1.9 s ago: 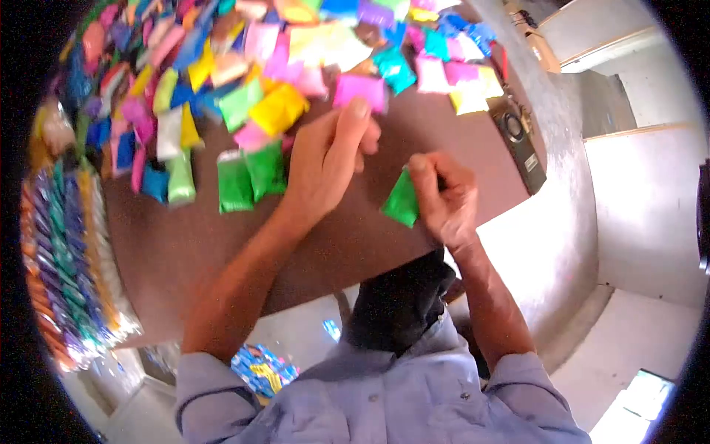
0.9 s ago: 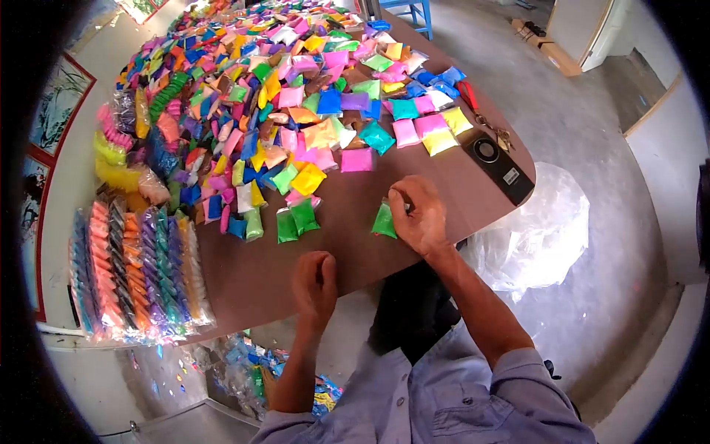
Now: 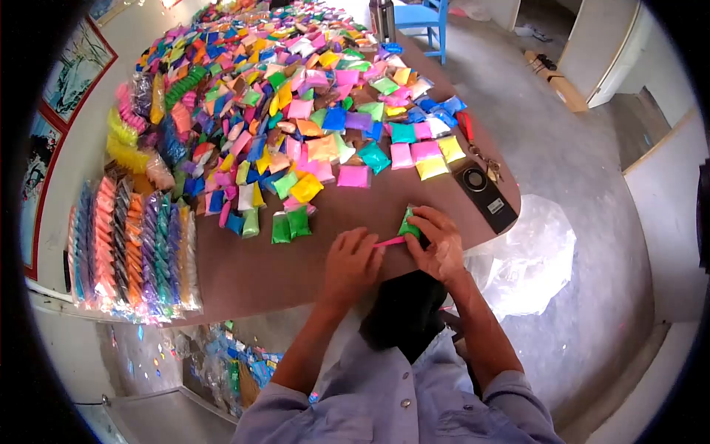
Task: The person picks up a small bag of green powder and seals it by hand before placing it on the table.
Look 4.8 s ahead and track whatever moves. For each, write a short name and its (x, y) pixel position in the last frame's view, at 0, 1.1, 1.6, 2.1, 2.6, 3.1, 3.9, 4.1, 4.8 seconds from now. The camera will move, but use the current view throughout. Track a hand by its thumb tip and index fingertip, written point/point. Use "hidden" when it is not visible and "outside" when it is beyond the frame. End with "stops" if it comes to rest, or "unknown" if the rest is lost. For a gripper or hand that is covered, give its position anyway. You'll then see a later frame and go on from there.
small bag of green powder: (408, 224) (393, 237) (377, 256) stops
pink plastic knife tool: (389, 242) hidden (364, 264) (374, 253) (372, 236) (394, 234) (379, 238) (381, 242) (363, 235)
left hand: (377, 251)/(371, 239) (342, 289)/(341, 284) (357, 269)/(354, 265) (360, 253)/(356, 257) (362, 240)/(355, 242) (382, 232)/(371, 231) (367, 242)/(358, 246) (372, 243)/(361, 246) (354, 238)/(347, 240)
right hand: (412, 236)/(414, 221) (393, 255)/(393, 242) (381, 272)/(378, 266) (383, 269)/(383, 262) stops

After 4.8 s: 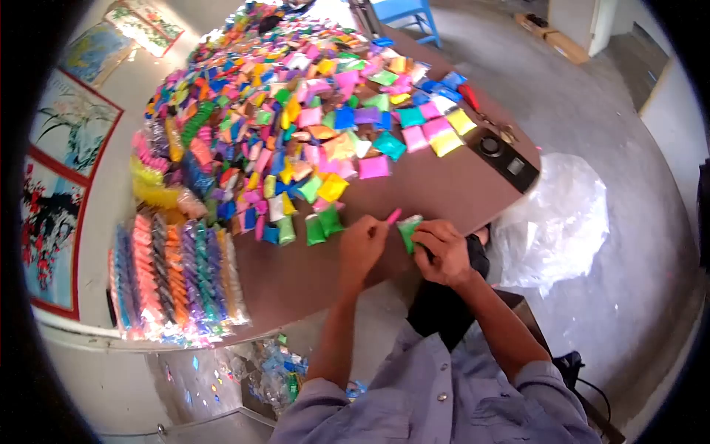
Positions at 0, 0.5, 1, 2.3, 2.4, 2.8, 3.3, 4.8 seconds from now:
small bag of green powder: (409, 233) (411, 232) (410, 228) (418, 219) (419, 219) (419, 223) stops
pink plastic knife tool: (392, 219) (388, 217) (385, 216) (423, 217) (422, 214) (406, 210) (395, 217) (408, 229)
left hand: (384, 224)/(378, 228) (382, 227)/(378, 233) (380, 226)/(376, 232) (410, 225)/(403, 230) (413, 222)/(405, 227) (400, 218)/(393, 223) (393, 226)/(386, 232) (403, 239)/(397, 244)
right hand: (420, 248)/(417, 237) (413, 252)/(414, 234) (410, 245)/(412, 228) (429, 230)/(432, 221) (430, 230)/(433, 220) (430, 232)/(434, 222) stops

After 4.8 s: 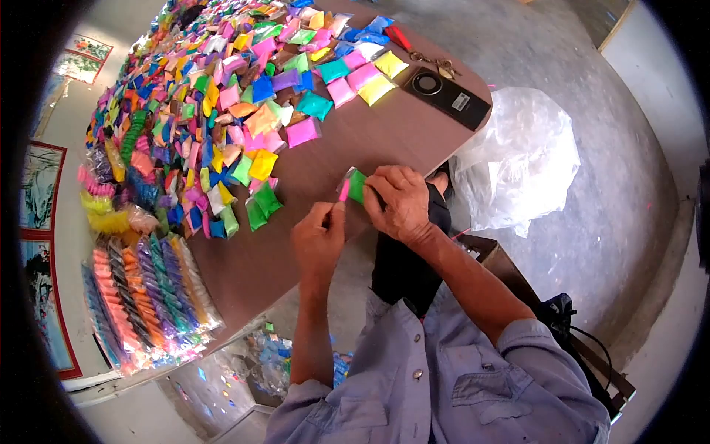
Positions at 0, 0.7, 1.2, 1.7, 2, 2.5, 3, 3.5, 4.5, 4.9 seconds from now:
small bag of green powder: (356, 185) (359, 188) (360, 189) (354, 187) (355, 188) (359, 189) (305, 180) (277, 191) (272, 206) (266, 214)
pink plastic knife tool: (344, 192) (363, 175) (360, 172) (337, 179) (338, 189) (232, 254) (235, 250) (233, 251) (238, 230) (247, 230)
small bag of green powder: (255, 213) (255, 213) (255, 213) (255, 213) (255, 213) (255, 213) (255, 213) (255, 213) (255, 213) (245, 228)
small bag of green powder: (267, 200) (267, 200) (267, 200) (267, 200) (267, 200) (267, 200) (267, 200) (267, 200) (263, 217) (259, 225)
left hand: (340, 205)/(335, 212) (353, 182)/(343, 189) (350, 179)/(339, 187) (334, 189)/(326, 198) (333, 202)/(327, 208) (235, 263)/(239, 267) (236, 263)/(240, 267) (233, 263)/(240, 269) (234, 244)/(234, 245) (245, 242)/(241, 240)
right hand: (371, 191)/(372, 183) (371, 191)/(374, 184) (372, 191)/(375, 183) (371, 191)/(372, 184) (368, 191)/(367, 182) (372, 205)/(357, 185) (306, 197)/(294, 180) (279, 207)/(267, 192) (264, 229)/(251, 211) (262, 234)/(248, 218)

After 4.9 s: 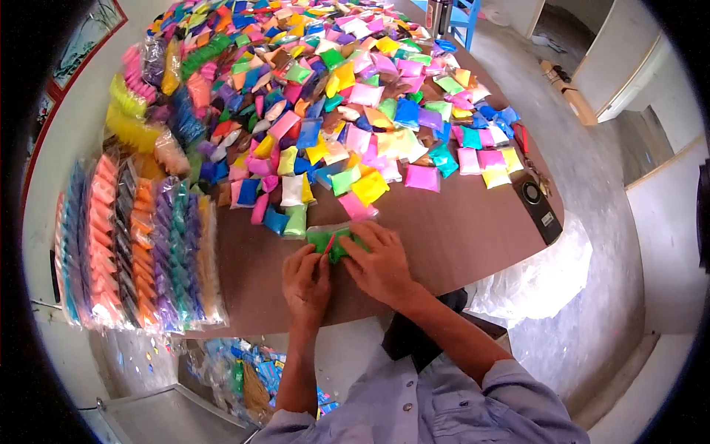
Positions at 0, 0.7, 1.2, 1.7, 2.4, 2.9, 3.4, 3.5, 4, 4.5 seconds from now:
pink plastic knife tool: (330, 245) (296, 239) (299, 237) (298, 237) (307, 277) stops
small bag of green powder: hidden hidden hidden (452, 172) (453, 231) (441, 237) stops
left hand: (323, 258)/(319, 254) (297, 252)/(299, 253) (298, 249)/(300, 251) (298, 250)/(299, 252) (370, 271)/(362, 263) (435, 247)/(427, 242) (435, 250)/(430, 249) (435, 250)/(431, 249) (441, 250)/(431, 250) (435, 248)/(428, 249)
right hand: (351, 260)/(346, 237) (400, 187)/(404, 176) (418, 96)/(423, 91) (466, 173)/(466, 171) (468, 223)/(468, 220) (448, 233)/(448, 220) (444, 236)/(441, 227) (444, 237)/(441, 225) (450, 233)/(446, 222) (451, 233)/(447, 224)

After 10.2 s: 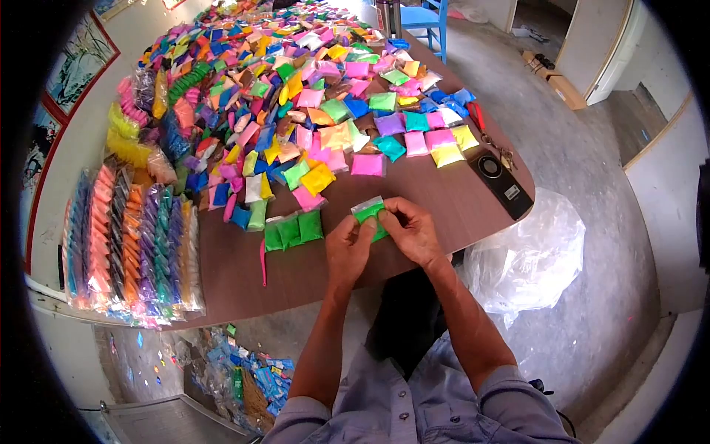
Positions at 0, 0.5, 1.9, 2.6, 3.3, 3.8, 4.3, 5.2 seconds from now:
small bag of green powder: (371, 216) (387, 197) (398, 171) (400, 173) stops
left hand: (371, 222)/(369, 231) (381, 189)/(380, 193) (394, 159)/(385, 170) stops
right hand: (382, 215)/(379, 210) (394, 186)/(391, 186) (403, 158)/(402, 162) (407, 158)/(406, 161) stops

